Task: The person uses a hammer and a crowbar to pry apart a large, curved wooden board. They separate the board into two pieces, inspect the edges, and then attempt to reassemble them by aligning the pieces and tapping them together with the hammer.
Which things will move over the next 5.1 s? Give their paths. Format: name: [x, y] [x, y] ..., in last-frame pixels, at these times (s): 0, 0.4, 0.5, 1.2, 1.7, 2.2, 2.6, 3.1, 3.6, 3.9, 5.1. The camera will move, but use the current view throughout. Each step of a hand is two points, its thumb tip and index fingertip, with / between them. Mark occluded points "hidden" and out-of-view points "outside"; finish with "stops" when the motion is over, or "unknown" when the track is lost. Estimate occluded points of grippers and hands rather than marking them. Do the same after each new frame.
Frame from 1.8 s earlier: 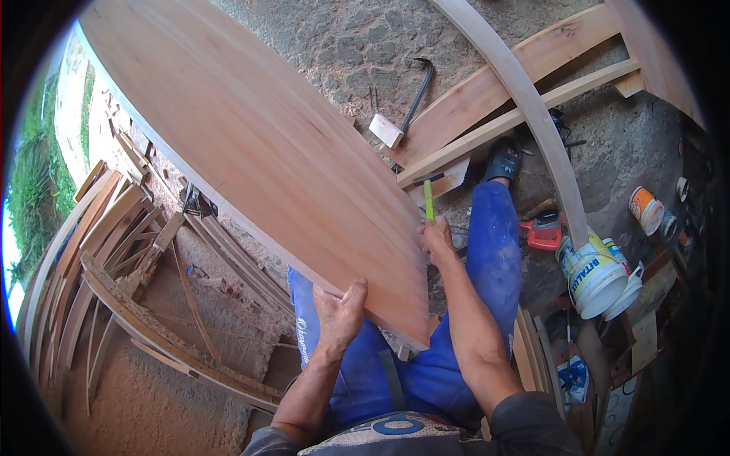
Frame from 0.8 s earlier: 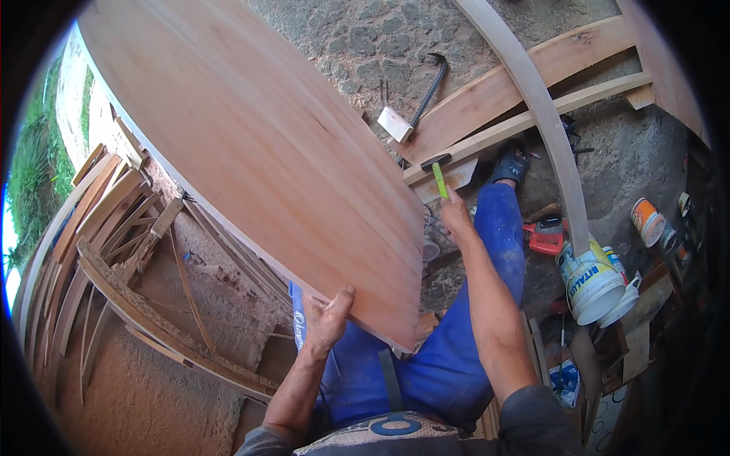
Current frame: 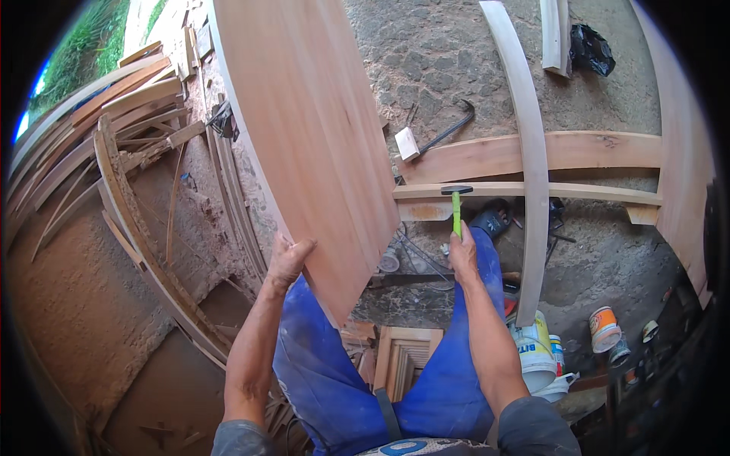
large curved wooden board: [306, 125] [308, 160] [308, 170] [322, 160] [320, 188] [328, 221] [328, 246] [321, 253] [320, 271] [320, 270] [323, 256]
hammer with green handle: [456, 212] [463, 197] [466, 187] [485, 154] [488, 141] hidden hidden hidden hidden hidden hidden
dark steel crowbar: [448, 130] [448, 130] [448, 130] [448, 130] [448, 130] [448, 130] [448, 130] [418, 157] [391, 214] [403, 205] [379, 233]
left hand: [311, 241]/[315, 227] [317, 236]/[319, 216] [318, 234]/[320, 212] [354, 300]/[341, 286] [354, 301]/[328, 305] [343, 301]/[353, 291] [338, 298]/[337, 286] [338, 290]/[332, 283] stops
right hand: [454, 234]/[461, 222] [465, 215]/[473, 201] [469, 204]/[477, 193] [497, 169]/[502, 160] [507, 143]/[506, 135] [485, 113]/[481, 107] [477, 109]/[477, 103] [433, 129]/[438, 120] [397, 176]/[400, 169] [416, 176]/[414, 165] [381, 190]/[393, 195]

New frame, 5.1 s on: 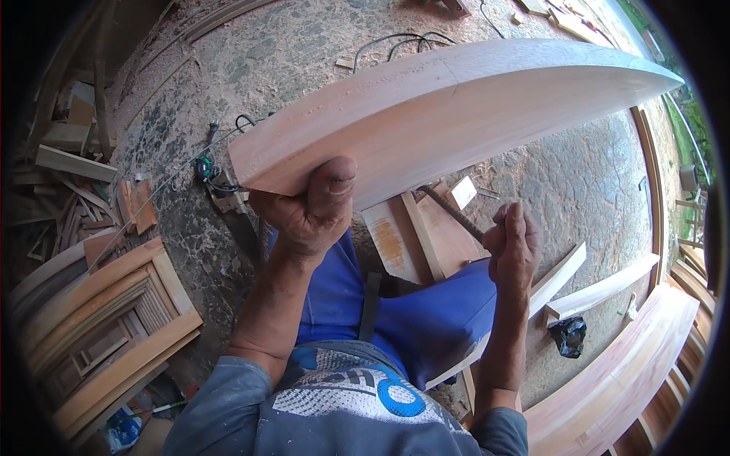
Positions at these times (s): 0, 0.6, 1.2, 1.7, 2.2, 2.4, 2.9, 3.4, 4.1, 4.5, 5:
large curved wooden board: [468, 114] [467, 103] [506, 126] [498, 112] [504, 119] [513, 120] [488, 108] [501, 106] [458, 102] [474, 92] [480, 81]
dark steel crowbar: [456, 215] [446, 219] [442, 231] [439, 223] [443, 230] [440, 231] [439, 209] [442, 221] [445, 198] [436, 208] [434, 203]
left hand: [351, 168]/[305, 130] [336, 158]/[302, 133] [346, 217]/[298, 150] [336, 201]/[298, 145] [314, 203]/[281, 144] [341, 220]/[309, 166] [312, 196]/[306, 147] [311, 173]/[300, 156] [269, 169]/[280, 136] [305, 161]/[288, 135] [297, 144]/[293, 126]
right hand: [513, 203]/[497, 218] [500, 228]/[487, 246] [475, 257]/[462, 273] [468, 246]/[458, 267] [478, 258]/[465, 275] [475, 265]/[462, 278] [475, 229]/[464, 255] [473, 248]/[461, 268] [476, 215]/[465, 242] [467, 235]/[456, 255] [470, 213]/[457, 239]

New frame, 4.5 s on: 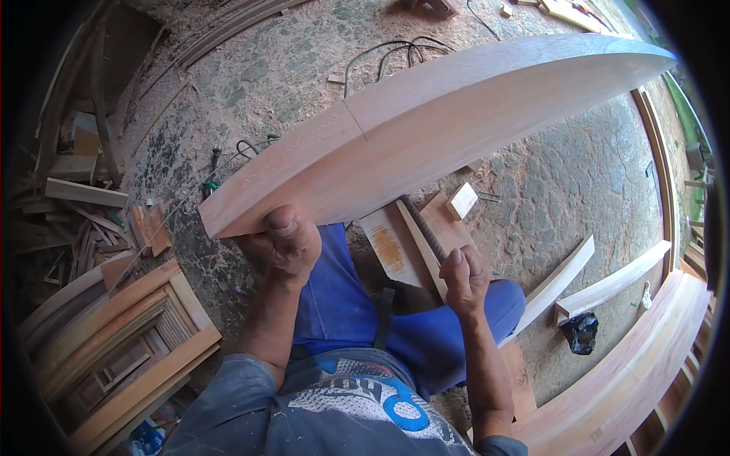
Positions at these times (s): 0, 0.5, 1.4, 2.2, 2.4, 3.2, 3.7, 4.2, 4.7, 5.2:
large curved wooden board: [445, 120] [447, 111] [465, 119] [412, 98] [435, 97] [444, 107] [486, 113] [420, 99] [388, 85] [402, 84]
dark steel crowbar: [425, 229] [424, 225] [425, 237] [400, 211] [421, 224] [417, 234] [426, 241] [413, 218] [406, 212] [433, 221]
left hand: [284, 217]/[275, 180] [275, 203]/[277, 173] [297, 196]/[289, 181] [269, 181]/[270, 174] [298, 156]/[290, 148] [217, 139]/[250, 165] [200, 143]/[227, 115] [216, 119]/[244, 145] [221, 103]/[251, 130] [219, 112]/[257, 146]
right hand: [459, 252]/[451, 270] [461, 230]/[450, 255] [456, 268]/[442, 273] [423, 213]/[422, 237] [456, 232]/[447, 255] [445, 256]/[438, 273] [443, 274]/[442, 287] [443, 202]/[438, 227] [442, 195]/[439, 224] [485, 228]/[469, 254]

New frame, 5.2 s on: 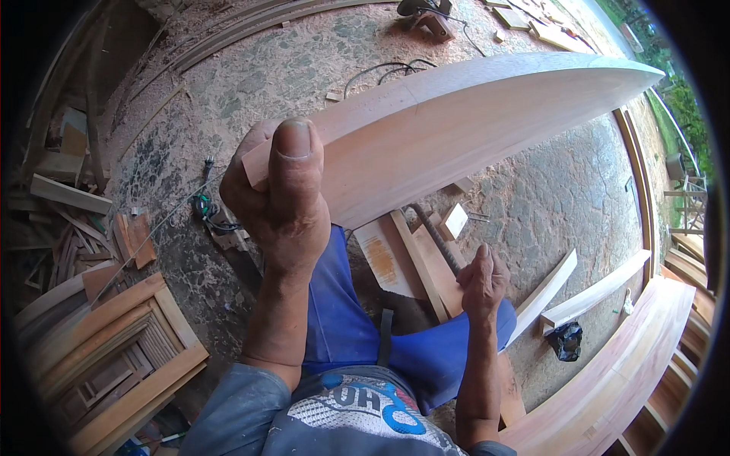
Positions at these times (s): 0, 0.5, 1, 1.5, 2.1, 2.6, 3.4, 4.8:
large curved wooden board: [468, 123] [401, 100] [463, 124] [472, 138] [473, 142] [440, 122] [421, 112] [446, 134]
dark steel crowbar: [438, 241] [452, 267] [417, 237] [410, 248] [409, 231] [409, 232] [432, 249] [454, 254]
left hand: [291, 117]/[307, 159] [349, 146]/[334, 126] [318, 139]/[327, 164] [266, 159]/[294, 175] [283, 144]/[293, 168] [273, 144]/[284, 138] [321, 108]/[326, 155] [221, 146]/[224, 116]
right hand: [487, 247]/[472, 271] [465, 233]/[455, 257] [446, 253]/[437, 254] [444, 281]/[435, 266] [440, 252]/[427, 244] [439, 234]/[426, 232] [457, 254]/[445, 251] [492, 240]/[495, 233]

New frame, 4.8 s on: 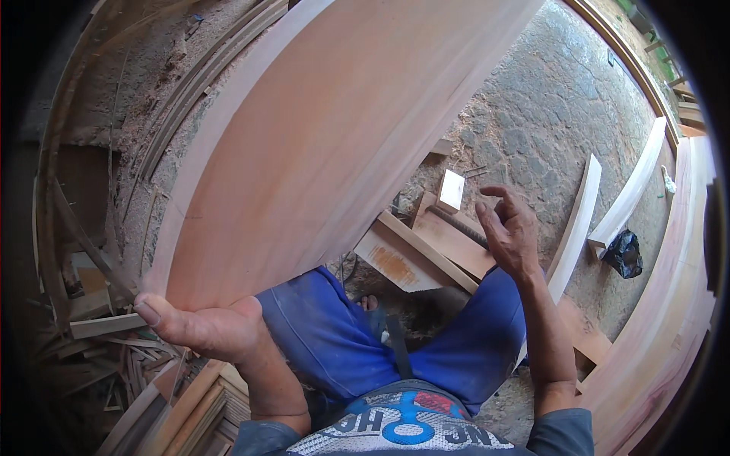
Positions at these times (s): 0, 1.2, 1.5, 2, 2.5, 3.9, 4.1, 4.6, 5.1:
large curved wooden board: [342, 137] [438, 65] [418, 76] [460, 57] outside outside hidden hidden hidden
dark steel crowbar: [460, 226] [460, 226] [460, 226] [526, 266] [598, 399] [623, 30] [606, 20] hidden hidden
left hand: [140, 298]/[148, 255] [153, 274]/[161, 240] [146, 268]/[159, 231] [183, 275]/[206, 261] [281, 179]/[262, 162] outside unknown
right hand: [481, 204]/[482, 193] [514, 204]/[515, 208] [518, 207]/[519, 209] [584, 280]/[573, 285] [653, 382]/[643, 389] [635, 23]/[631, 24] [626, 17]/[622, 18] [624, 46]/[620, 46] outside/[557, 1]

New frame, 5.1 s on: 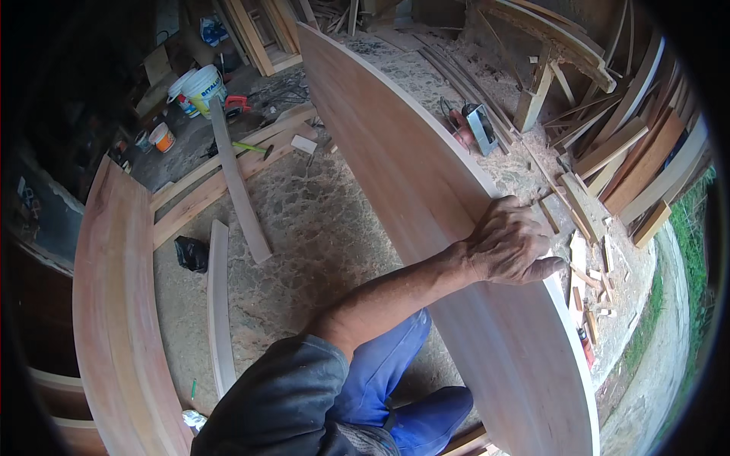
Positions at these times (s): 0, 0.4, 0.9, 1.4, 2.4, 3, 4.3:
large curved wooden board: [439, 222] [488, 272] [517, 266] [521, 265] [579, 345] [587, 344] [551, 318]
left hand: [562, 269]/[528, 254] [552, 247]/[524, 244] [561, 212]/[532, 220] [565, 214]/[535, 222] [538, 163]/[515, 176] [536, 152]/[514, 164] [560, 215]/[546, 187]
right hand: [458, 408]/[461, 402] [496, 381]/[493, 372] [542, 387]/[536, 378] [574, 399]/[568, 387] [592, 430]/[593, 423] [598, 424]/[598, 411] outside

